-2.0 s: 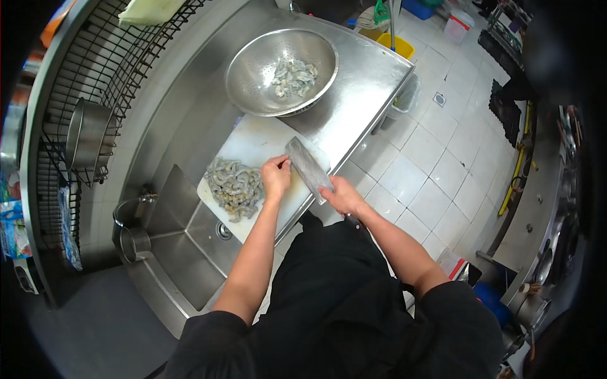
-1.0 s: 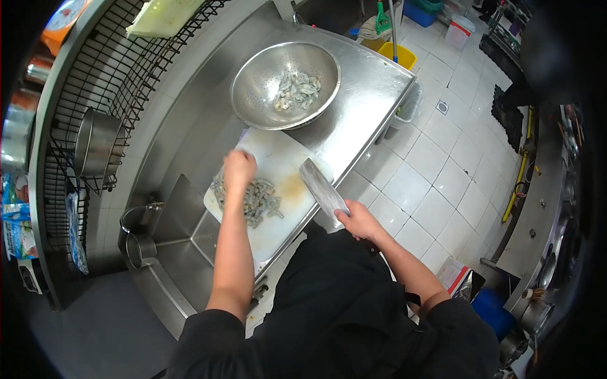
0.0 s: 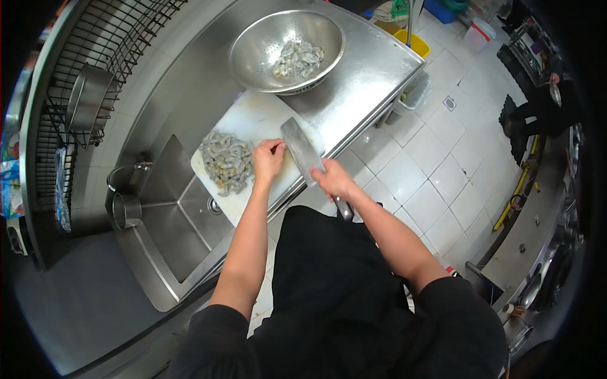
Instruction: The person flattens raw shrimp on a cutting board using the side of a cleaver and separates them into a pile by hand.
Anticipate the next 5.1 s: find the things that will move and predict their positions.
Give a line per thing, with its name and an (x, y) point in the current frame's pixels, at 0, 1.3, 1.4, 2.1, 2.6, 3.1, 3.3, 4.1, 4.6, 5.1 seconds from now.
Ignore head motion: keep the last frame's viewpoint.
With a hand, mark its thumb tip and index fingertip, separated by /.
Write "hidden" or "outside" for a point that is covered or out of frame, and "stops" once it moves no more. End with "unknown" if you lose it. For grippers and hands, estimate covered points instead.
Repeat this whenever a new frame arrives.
steel cleaver: (306, 155) (312, 167) (310, 165) (305, 170) (307, 188) (314, 169) (310, 168) (309, 168) (304, 181) (320, 169)
raw gray shrimp: (284, 147) (258, 114) (258, 114) (258, 114) (258, 114) (258, 114) (258, 114) (258, 114) (258, 114) hidden
raw gray shrimp: hidden hidden (266, 161) (282, 154) (282, 156) (258, 118) (258, 118) (258, 118) (258, 118) hidden
raw gray shrimp: hidden hidden hidden hidden hidden hidden hidden (282, 152) (281, 156) (265, 105)
left hand: (282, 142)/(280, 138) (255, 143)/(252, 140) (264, 152)/(261, 150) (279, 148)/(279, 145) (278, 149)/(275, 146) (252, 128)/(247, 122) (256, 158)/(256, 151) (282, 147)/(280, 143) (279, 154)/(278, 151) (259, 117)/(256, 114)
right hand: (312, 169)/(315, 170) (321, 185)/(325, 188) (320, 184)/(324, 188) (310, 184)/(314, 186) (318, 204)/(323, 205) (323, 188)/(330, 190) (320, 187)/(327, 190) (319, 181)/(320, 183) (315, 198)/(321, 200) (330, 190)/(336, 192)

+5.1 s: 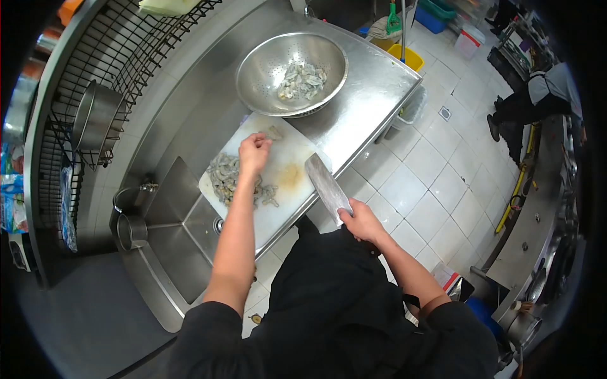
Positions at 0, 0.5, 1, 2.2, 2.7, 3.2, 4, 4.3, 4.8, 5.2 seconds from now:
steel cleaver: (329, 189) (318, 179) (318, 170) (316, 198) (327, 188) (314, 181) (303, 183) (302, 188) (315, 206) (318, 190)
raw gray shrimp: hidden (286, 172) (294, 162) (292, 170) (264, 138) hidden hidden hidden hidden hidden
left hand: (267, 140)/(264, 137) (280, 167)/(287, 161) (290, 157)/(290, 152) (290, 165)/(288, 162) (261, 139)/(258, 132) (287, 173)/(280, 170) (280, 166)/(278, 162) (279, 172)/(276, 168) (278, 159)/(272, 158) (251, 171)/(254, 167)
right hand: (340, 208)/(345, 210) (327, 198)/(334, 202) (328, 182)/(332, 187) (324, 215)/(328, 216) (336, 209)/(338, 209) (323, 200)/(328, 203) (308, 198)/(312, 200) (308, 202)/(313, 205) (327, 223)/(328, 223) (327, 209)/(332, 212)

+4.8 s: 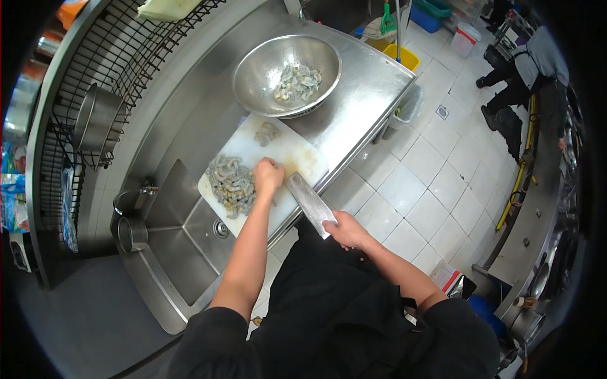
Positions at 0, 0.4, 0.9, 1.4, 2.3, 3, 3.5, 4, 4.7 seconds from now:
steel cleaver: (312, 205) (315, 189) (304, 175) (297, 183) (313, 195) (310, 179) (315, 177) (305, 184) (312, 205)
left hand: (275, 159)/(270, 159) (249, 172)/(252, 168) (275, 165)/(275, 163) (275, 169)/(274, 164) (255, 155)/(249, 143) (240, 181)/(243, 176) (276, 167)/(275, 166) (282, 163)/(282, 160) (285, 167)/(278, 167)
right hand: (324, 222)/(326, 221) (324, 208)/(329, 210) (312, 188)/(316, 191) (305, 198)/(309, 198) (326, 212)/(329, 213) (321, 196)/(324, 198) (323, 194)/(326, 197) (313, 199)/(315, 199) (326, 218)/(328, 220)

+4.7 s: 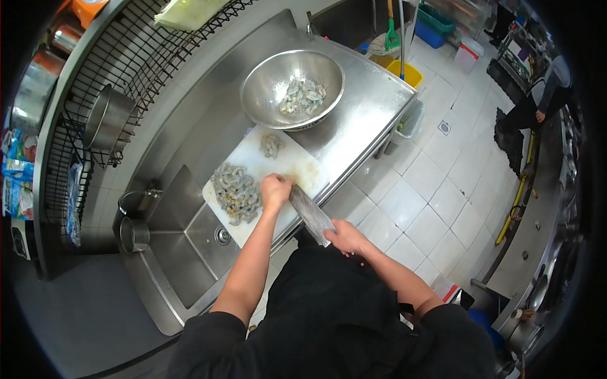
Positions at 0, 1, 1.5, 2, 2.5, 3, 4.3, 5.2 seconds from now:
steel cleaver: (312, 215) (312, 193) (313, 188) (311, 196) (310, 212) (318, 200) (308, 197) (307, 200)
raw gray shrimp: hidden hidden (286, 180) (287, 183) (287, 182) (261, 149) hidden hidden
raw gray shrimp: hidden hidden hidden hidden hidden hidden (287, 181) (289, 196)
left hand: (288, 178)/(281, 178) (251, 199)/(250, 193) (282, 183)/(283, 177) (285, 179)/(285, 174) (284, 184)/(282, 181) (263, 155)/(258, 148) (286, 178)/(286, 175) (287, 191)/(285, 188)
right hand: (325, 228)/(328, 230) (322, 210)/(327, 214) (320, 203)/(322, 207) (320, 208)/(322, 209) (322, 228)/(326, 228) (328, 219)/(333, 221) (316, 214)/(319, 216) (315, 215)/(318, 217)

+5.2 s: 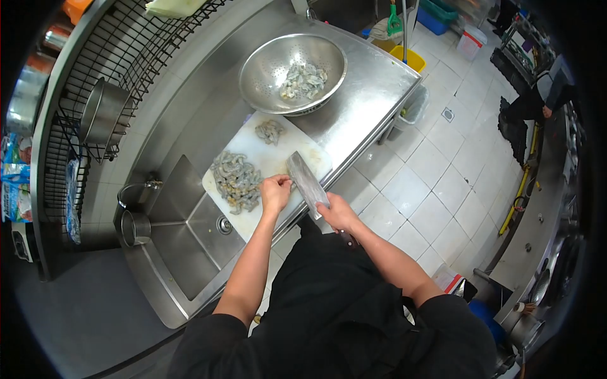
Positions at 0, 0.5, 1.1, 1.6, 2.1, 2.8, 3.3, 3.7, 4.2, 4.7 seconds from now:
steel cleaver: (309, 187) (314, 202) (326, 187) (315, 178) (310, 184) (325, 203) (326, 196) (317, 184) (314, 191) (316, 208)
raw gray shrimp: hidden hidden (292, 194) (289, 172) (288, 174) (280, 155) hidden hidden hidden hidden
raw gray shrimp: hidden hidden hidden hidden hidden hidden (273, 196) (287, 172) (288, 177) (286, 178)
left hand: (289, 178)/(287, 175) (288, 174)/(286, 174) (274, 153)/(273, 151) (290, 170)/(289, 167) (289, 171)/(287, 168) (277, 155)/(273, 152) (268, 195)/(270, 190) (283, 167)/(282, 163) (287, 172)/(286, 169) (286, 175)/(283, 171)
right hand: (318, 202)/(321, 205) (325, 217)/(331, 220) (335, 206)/(339, 207) (324, 193)/(329, 197) (318, 201)/(320, 202) (338, 221)/(340, 221) (339, 213)/(342, 214) (327, 198)/(328, 199) (325, 204)/(326, 206) (330, 222)/(331, 223)

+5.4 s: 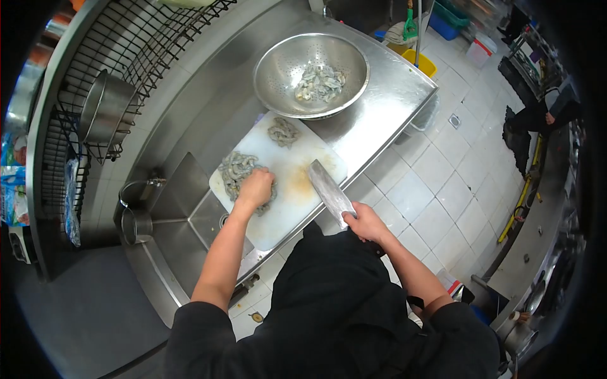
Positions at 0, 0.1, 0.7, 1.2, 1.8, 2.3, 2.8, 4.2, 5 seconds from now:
steel cleaver: (331, 193) (328, 192) (333, 188) (327, 181) (321, 190) (335, 211) (331, 194) (319, 202) (330, 195)
raw gray shrimp: hidden hidden (279, 168) (307, 172) (303, 183) (299, 169) hidden hidden hidden
left hand: (265, 183)/(268, 181) (263, 183)/(267, 180) (281, 169)/(279, 163) (304, 168)/(304, 165) (303, 177)/(301, 174) (304, 168)/(298, 168) (251, 171)/(252, 164) (296, 176)/(295, 172) (271, 180)/(271, 171)
right hand: (344, 211)/(347, 214) (342, 210)/(345, 214) (341, 208)/(343, 211) (334, 197)/(334, 200) (327, 208)/(331, 210) (347, 230)/(350, 232) (342, 214)/(345, 215) (328, 220)/(333, 221) (340, 215)/(345, 217)

